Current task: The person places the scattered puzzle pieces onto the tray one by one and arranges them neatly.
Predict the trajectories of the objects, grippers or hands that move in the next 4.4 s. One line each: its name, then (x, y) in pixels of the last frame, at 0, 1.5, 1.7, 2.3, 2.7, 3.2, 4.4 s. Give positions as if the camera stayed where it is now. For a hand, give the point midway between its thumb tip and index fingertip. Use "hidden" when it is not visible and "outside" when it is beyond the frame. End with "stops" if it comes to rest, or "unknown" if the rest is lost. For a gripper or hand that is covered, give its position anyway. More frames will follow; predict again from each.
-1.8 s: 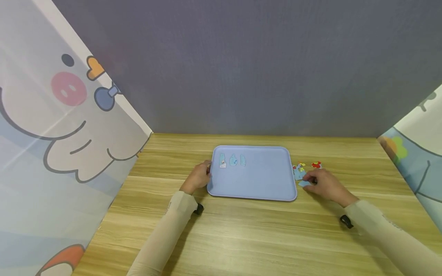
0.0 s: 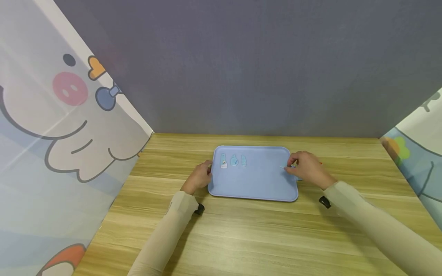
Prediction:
light blue puzzle piece: (286, 167) (253, 162) stops
right hand: (290, 170) (258, 164) (257, 161) (257, 164) (255, 164) (261, 159) (308, 167)

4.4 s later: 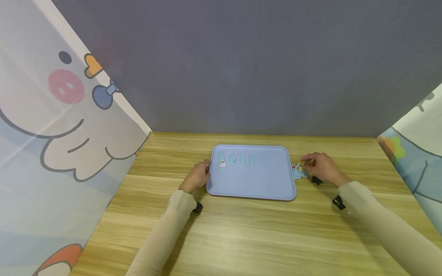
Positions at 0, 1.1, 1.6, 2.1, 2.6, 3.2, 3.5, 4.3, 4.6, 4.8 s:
yellow and blue puzzle piece: (301, 169) (302, 169) (306, 163) (290, 158) (273, 159) (266, 160) stops
right hand: (306, 167) (305, 172) (309, 166) (293, 163) (276, 166) (268, 167) (267, 165) (275, 159) (283, 159) (289, 160)

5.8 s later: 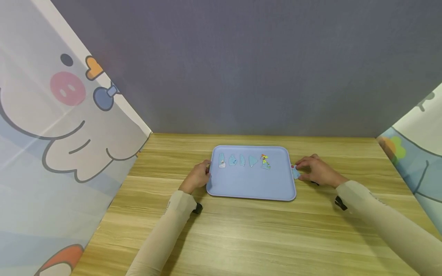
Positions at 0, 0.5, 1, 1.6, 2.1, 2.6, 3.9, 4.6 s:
blue puzzle piece with red tip: (296, 172) (296, 172) (297, 170) (296, 162) (281, 163) (275, 163) stops
right hand: (301, 176) (301, 175) (300, 173) (300, 167) (285, 169) (278, 167) (313, 159) (319, 170)

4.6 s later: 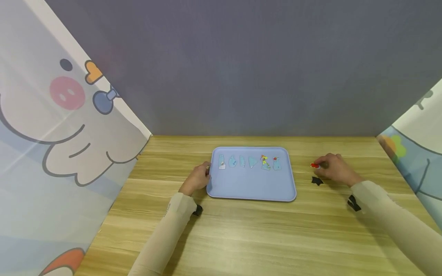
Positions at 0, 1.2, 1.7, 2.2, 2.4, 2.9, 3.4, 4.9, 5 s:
red puzzle piece: (315, 165) (303, 156) (283, 158) (260, 165) (250, 169) (232, 174) (223, 180) stops
right hand: (318, 170) (307, 160) (287, 162) (262, 169) (252, 173) (233, 177) (223, 183) (259, 173) (265, 171)

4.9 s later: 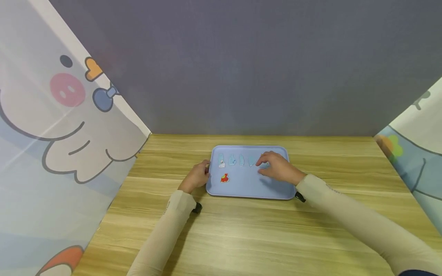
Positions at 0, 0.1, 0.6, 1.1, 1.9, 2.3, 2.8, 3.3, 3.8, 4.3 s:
black puzzle piece: hidden hidden hidden hidden (315, 178) (316, 176) (315, 176) (309, 170) (296, 166) (274, 164)
right hand: (259, 171) (264, 170) (290, 167) (309, 174) (314, 181) (314, 181) (313, 180) (307, 171) (295, 169) (272, 169)

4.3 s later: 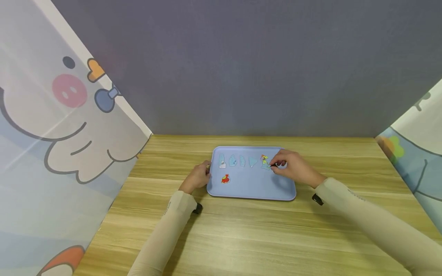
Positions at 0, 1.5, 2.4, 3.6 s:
black puzzle piece: (275, 165) (236, 177) (236, 177) (241, 175)
right hand: (273, 170) (232, 177) (233, 176) (240, 178)

